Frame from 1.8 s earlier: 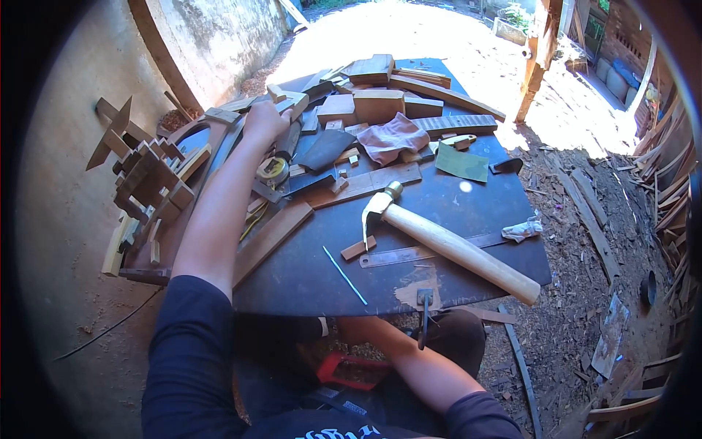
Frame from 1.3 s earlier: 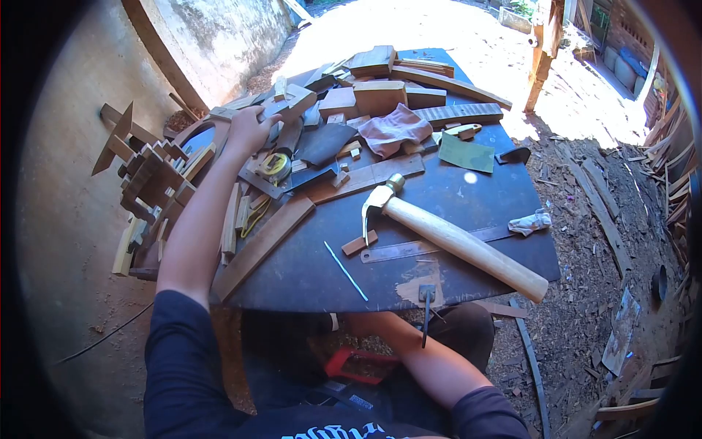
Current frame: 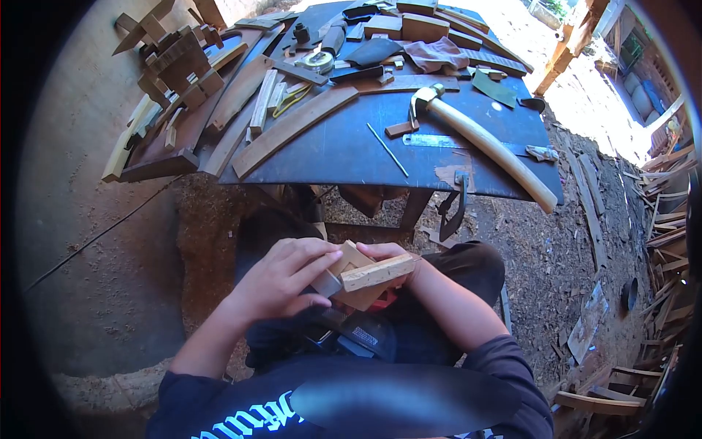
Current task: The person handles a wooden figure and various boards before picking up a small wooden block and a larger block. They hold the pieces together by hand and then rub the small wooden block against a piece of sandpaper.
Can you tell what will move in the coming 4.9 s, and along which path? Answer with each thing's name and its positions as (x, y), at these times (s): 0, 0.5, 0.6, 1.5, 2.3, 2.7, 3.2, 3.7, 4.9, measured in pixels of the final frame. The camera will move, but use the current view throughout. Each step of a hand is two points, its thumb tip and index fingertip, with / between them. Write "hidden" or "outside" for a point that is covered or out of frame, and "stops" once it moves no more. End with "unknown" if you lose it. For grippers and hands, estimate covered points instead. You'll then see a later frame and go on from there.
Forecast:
assembled wooden figure: (362, 277) (371, 259) (365, 252) (361, 255) (370, 247) (351, 245) (352, 253) (350, 260) (360, 261)
large wooden block: (423, 29) (423, 29) (423, 29) (423, 29) (423, 29) (423, 29) (429, 25) (372, 62) (299, 225)
left hand: (328, 308)/(340, 252) (340, 279)/(339, 225) (338, 267)/(330, 212) (341, 266)/(326, 220) (366, 189)/(364, 162) (409, 29)/(422, 8) (409, 24)/(426, 14) (381, 85)/(362, 59) (278, 181)/(341, 201)
right hand: (359, 240)/(331, 267) (373, 220)/(340, 243) (374, 214)/(340, 232) (371, 219)/(338, 238) (383, 218)/(342, 242) (361, 222)/(337, 236) (358, 232)/(331, 239) (351, 241)/(331, 248) (356, 240)/(341, 246)

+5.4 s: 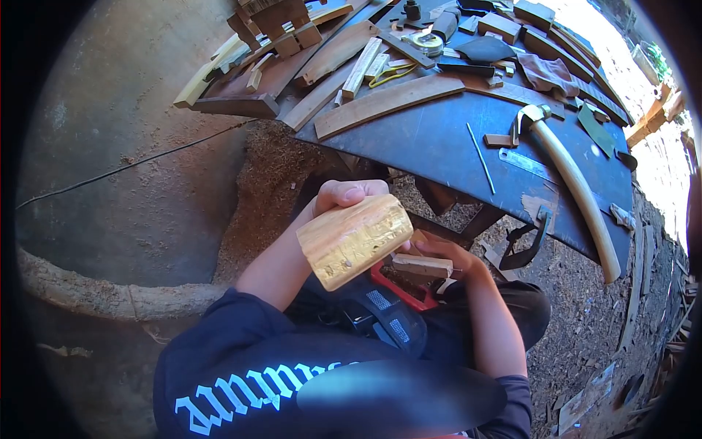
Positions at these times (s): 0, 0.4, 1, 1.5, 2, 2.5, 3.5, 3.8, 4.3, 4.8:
large wooden block: (354, 240) (370, 169) (416, 124) (424, 130) (418, 111) (385, 98) (368, 92) (365, 91) (434, 126) (431, 143)
left hand: (341, 191)/(397, 240) (355, 141)/(413, 172) (412, 143)/(395, 108) (417, 146)/(403, 115) (432, 156)/(393, 103) (389, 93)/(399, 104) (319, 69)/(381, 84) (314, 70)/(380, 82) (431, 172)/(439, 87) (418, 176)/(430, 98)
right hand: (418, 240)/(400, 239) (416, 243)/(399, 236) (412, 246)/(399, 240) (410, 248)/(400, 237) (409, 250)/(401, 239) stops

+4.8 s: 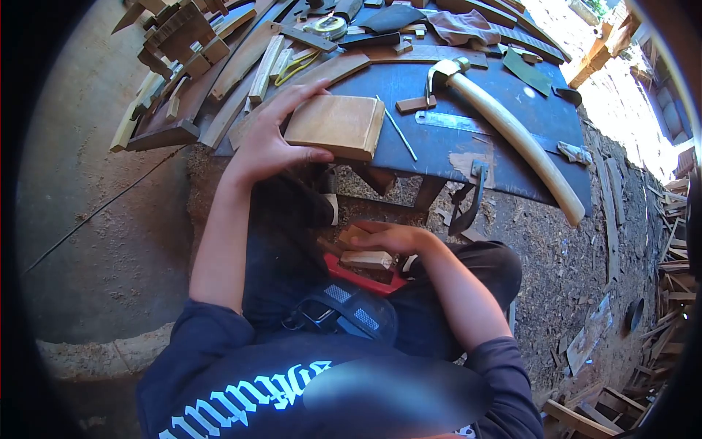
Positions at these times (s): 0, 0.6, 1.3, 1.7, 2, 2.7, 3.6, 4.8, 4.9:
assembled wooden figure: (360, 251) (357, 259) (424, 278) (542, 75) (527, 75) (542, 82) stops
large wooden block: (335, 126) (334, 114) (332, 93) (345, 107) (338, 111) (324, 135) (311, 129) (309, 132) (302, 131)
left hand: (330, 163)/(327, 81) (283, 102)/(309, 105) (296, 102)/(311, 96) (298, 106)/(307, 86) (294, 105)/(304, 87) (291, 113)/(298, 100) (283, 109)/(292, 102) (280, 111)/(289, 103) (270, 111)/(277, 99)
right hand: (348, 242)/(343, 228) (345, 249)/(339, 242) (426, 315)/(403, 226) (536, 68)/(566, 63) (519, 68)/(542, 64) (316, 155)/(327, 99) (336, 164)/(329, 110) stops

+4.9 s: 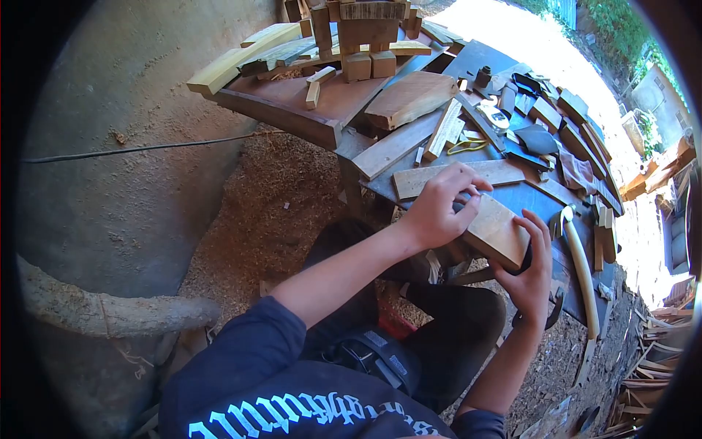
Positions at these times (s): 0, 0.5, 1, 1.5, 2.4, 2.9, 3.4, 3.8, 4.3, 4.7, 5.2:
large wooden block: (494, 232) (497, 232) (496, 232) (497, 233) (506, 238) (509, 235) (501, 229) (503, 229) (505, 221) stops
small narrow wooden block: (313, 94) (313, 94) (315, 95) (314, 96) (514, 235) (540, 246) (529, 247) (530, 249) (529, 239) (527, 246) (527, 245)
left hand: (477, 198)/(486, 192) (321, 102)/(298, 90) (306, 100)/(306, 93) (298, 96)/(303, 92) (493, 243)/(493, 221) (512, 264)/(520, 248) (508, 261)/(513, 248) (509, 260)/(514, 248) (514, 258)/(521, 235) stops
right hand: (497, 264)/(519, 223) (498, 263)/(518, 221) (498, 263)/(518, 221) (499, 264)/(519, 220) (503, 267)/(525, 235) (532, 259)/(539, 244) (522, 263)/(533, 245) (525, 266)/(538, 247) (528, 257)/(537, 235) (527, 259)/(536, 240) (526, 259)/(533, 242)

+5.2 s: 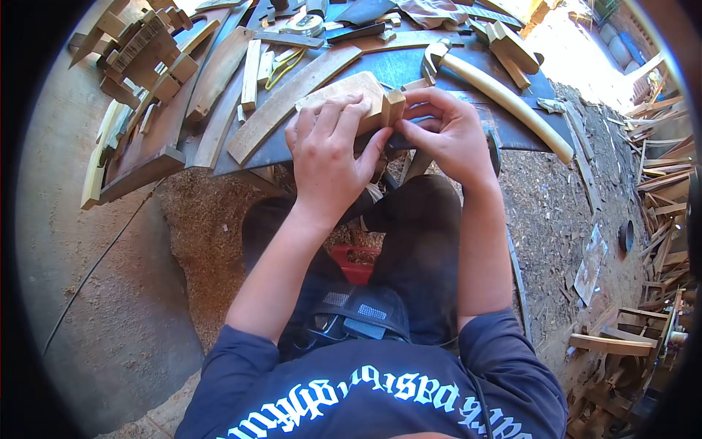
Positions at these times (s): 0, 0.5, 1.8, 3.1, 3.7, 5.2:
large wooden block: (342, 104) (343, 103) (346, 108) (339, 110) (338, 113) (353, 125)
small narrow wooden block: (393, 108) (388, 102) (420, 97) (391, 112) (391, 114) (393, 90)
left hand: (383, 134)/(366, 108) (385, 130)/(365, 107) (346, 143)/(314, 79) (331, 148)/(303, 87) (329, 151)/(307, 89) (339, 172)/(328, 110)
right hand: (401, 123)/(398, 100) (400, 120)/(393, 99) (414, 100)/(409, 86) (398, 126)/(393, 93) (400, 127)/(393, 104) (407, 100)/(409, 95)

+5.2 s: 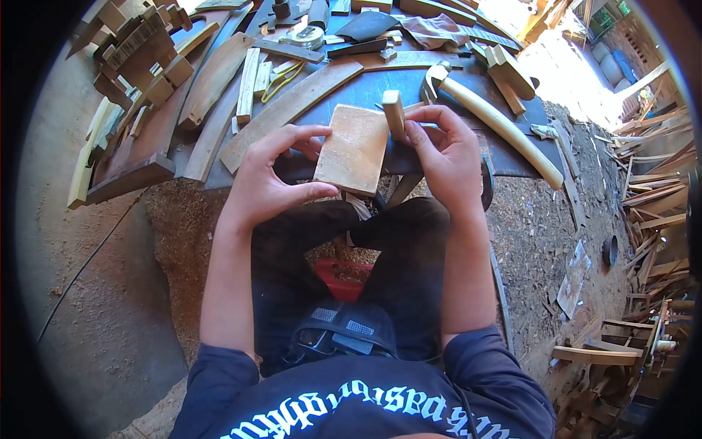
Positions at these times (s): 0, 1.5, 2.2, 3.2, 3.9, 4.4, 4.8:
large wooden block: (352, 149) (358, 131) (359, 129) (341, 133) (342, 139) stops
small narrow wooden block: (394, 114) (331, 79) (349, 68) (379, 117) (374, 117) (368, 111) (367, 112)
left hand: (336, 196)/(327, 132) (351, 176)/(332, 131) (375, 168)/(346, 99) (356, 153)/(351, 113) (378, 139)/(364, 98) (379, 135)/(369, 122) (382, 133)/(369, 123)
right hand: (407, 126)/(408, 120) (357, 87)/(354, 70) (369, 77)/(372, 63) (367, 141)/(376, 120) (373, 142)/(379, 125) (384, 140)/(379, 115) (383, 142)/(377, 119)

